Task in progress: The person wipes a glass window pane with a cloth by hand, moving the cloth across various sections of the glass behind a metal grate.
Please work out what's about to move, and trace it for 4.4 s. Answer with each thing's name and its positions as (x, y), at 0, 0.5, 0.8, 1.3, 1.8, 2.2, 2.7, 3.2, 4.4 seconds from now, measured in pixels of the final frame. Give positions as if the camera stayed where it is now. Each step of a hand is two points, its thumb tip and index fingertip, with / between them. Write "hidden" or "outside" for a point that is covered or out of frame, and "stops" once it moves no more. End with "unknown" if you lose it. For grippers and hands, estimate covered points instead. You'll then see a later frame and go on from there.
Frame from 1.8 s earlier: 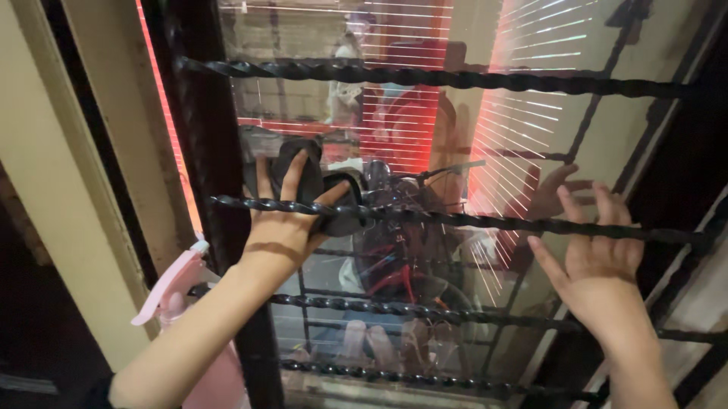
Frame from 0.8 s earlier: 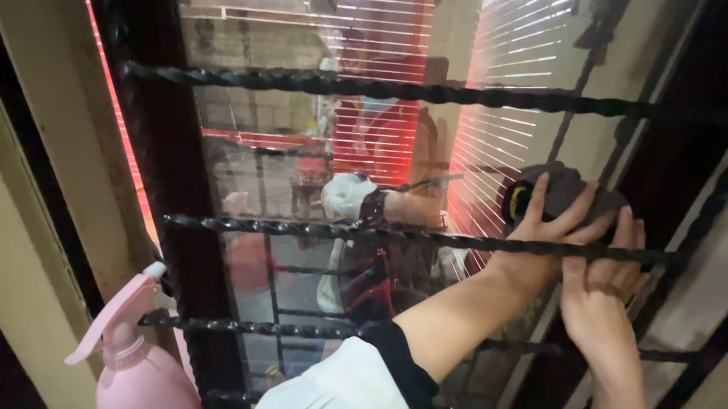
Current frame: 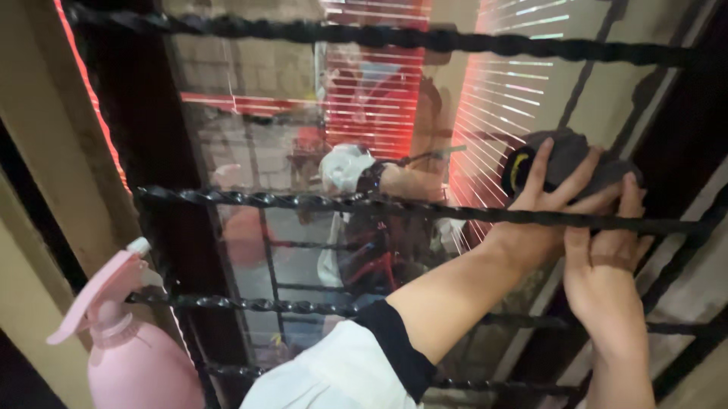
dark gray cleaning cloth: (569, 173) (511, 173) (438, 182) (229, 170) (234, 189) (240, 192) (267, 221) (269, 219) (566, 145)
left hand: (584, 229)/(625, 195) (525, 210)/(549, 189) (458, 226)/(480, 198) (275, 225)/(268, 150) (282, 246)/(264, 169) (279, 249)/(269, 174) (282, 288)/(308, 212) (284, 290)/(308, 221) (597, 195)/(626, 151)
right hand: (573, 217)/(630, 179) (568, 224)/(626, 181) (559, 227)/(616, 184) (538, 228)/(596, 181) (534, 238)/(592, 186) (530, 244)/(589, 194) (529, 269)/(569, 208) (512, 269)/(539, 205) (524, 255)/(601, 197)

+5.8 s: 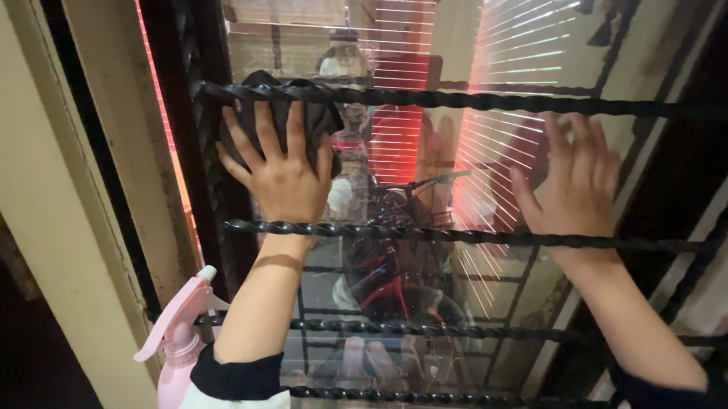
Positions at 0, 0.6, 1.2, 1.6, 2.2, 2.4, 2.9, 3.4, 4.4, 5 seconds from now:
dark gray cleaning cloth: (280, 127) (281, 129) (282, 130) (287, 128) (286, 127) (287, 127) (296, 124) (521, 256) (481, 235) (505, 142)
left hand: (325, 139)/(296, 102) (324, 144)/(297, 105) (323, 146)/(298, 108) (326, 144)/(303, 106) (326, 144)/(303, 106) (327, 144)/(304, 105) (350, 143)/(322, 100) (507, 288)/(509, 282) (497, 266)/(518, 255) (522, 191)/(551, 137)
right hand: (516, 175)/(553, 123) (496, 171)/(508, 131) (457, 207)/(475, 144) (462, 200)/(467, 187) (470, 212)/(494, 136) (469, 210)/(477, 185) (571, 150)/(562, 139) (610, 156)/(610, 140) (610, 153)/(603, 132) (588, 146)/(591, 132)

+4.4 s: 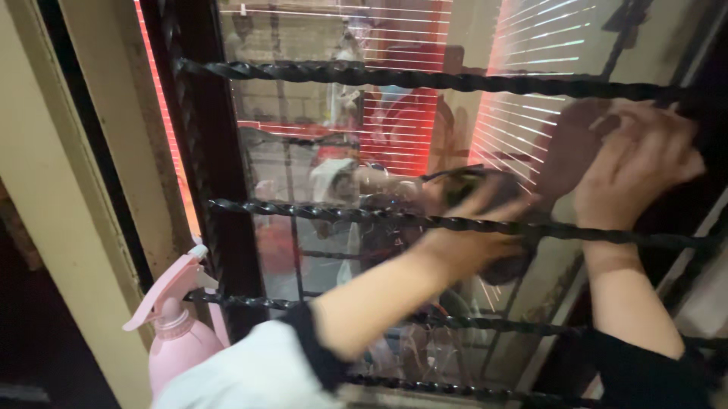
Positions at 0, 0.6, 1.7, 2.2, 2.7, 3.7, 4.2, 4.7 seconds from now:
dark gray cleaning cloth: (483, 222) (512, 125) (292, 122) stops
left hand: (499, 254)/(521, 244) (529, 177)/(561, 120) (334, 140)/(315, 90) (335, 144)/(316, 92) (334, 146)/(316, 94) stops
right hand: (625, 138)/(618, 115) (601, 130)/(606, 115) (475, 179)/(464, 156) (481, 181)/(462, 155) (484, 184)/(464, 157) (430, 211)/(412, 181) (426, 219)/(403, 182) (415, 221)/(397, 176)

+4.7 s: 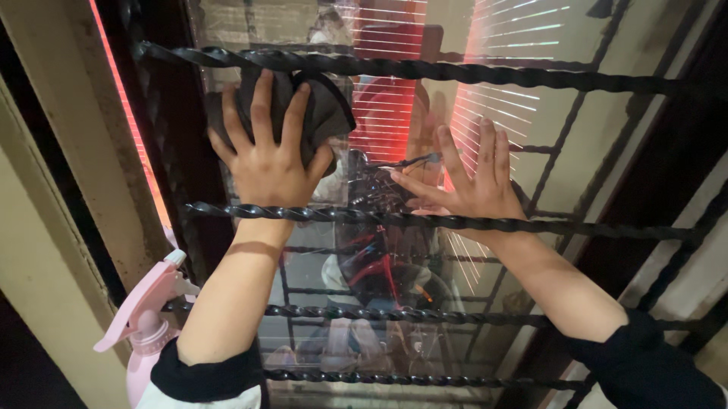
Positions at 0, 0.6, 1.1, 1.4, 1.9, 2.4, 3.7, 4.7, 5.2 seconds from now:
dark gray cleaning cloth: (280, 117) (279, 118) (279, 120) (280, 118) (282, 120) (282, 123) (281, 120) (369, 227) (452, 206)
left hand: (323, 140)/(304, 88) (323, 141)/(303, 89) (325, 140)/(303, 89) (325, 140)/(303, 89) (327, 141)/(303, 91) (329, 142)/(305, 93) (323, 143)/(304, 91) (356, 252)/(400, 246) (449, 233)/(471, 222)
right hand: (411, 214)/(393, 169) (412, 213)/(397, 172) (428, 193)/(483, 125) (423, 197)/(477, 125) (425, 195)/(465, 125) (409, 205)/(457, 137) (426, 228)/(450, 181) (519, 142)/(556, 97) (470, 183)/(473, 141)

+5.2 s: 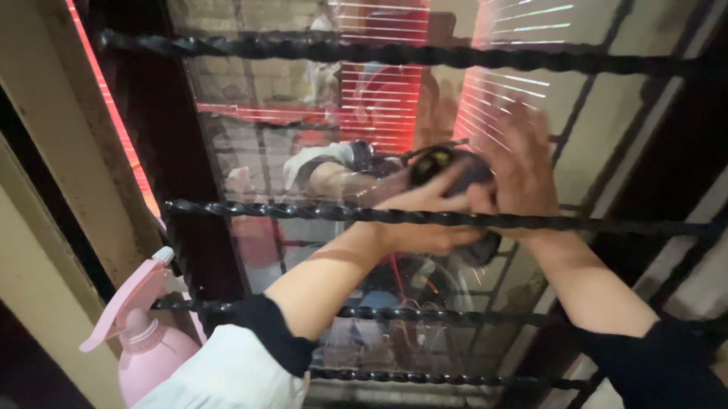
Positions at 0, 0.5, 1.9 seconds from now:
dark gray cleaning cloth: (455, 202) (444, 197) (420, 240)
left hand: (452, 231)/(475, 219) (442, 227)/(441, 203) (349, 107)/(344, 68)
right hand: (474, 177)/(477, 133) (429, 239)/(422, 237) (435, 234)/(411, 205)

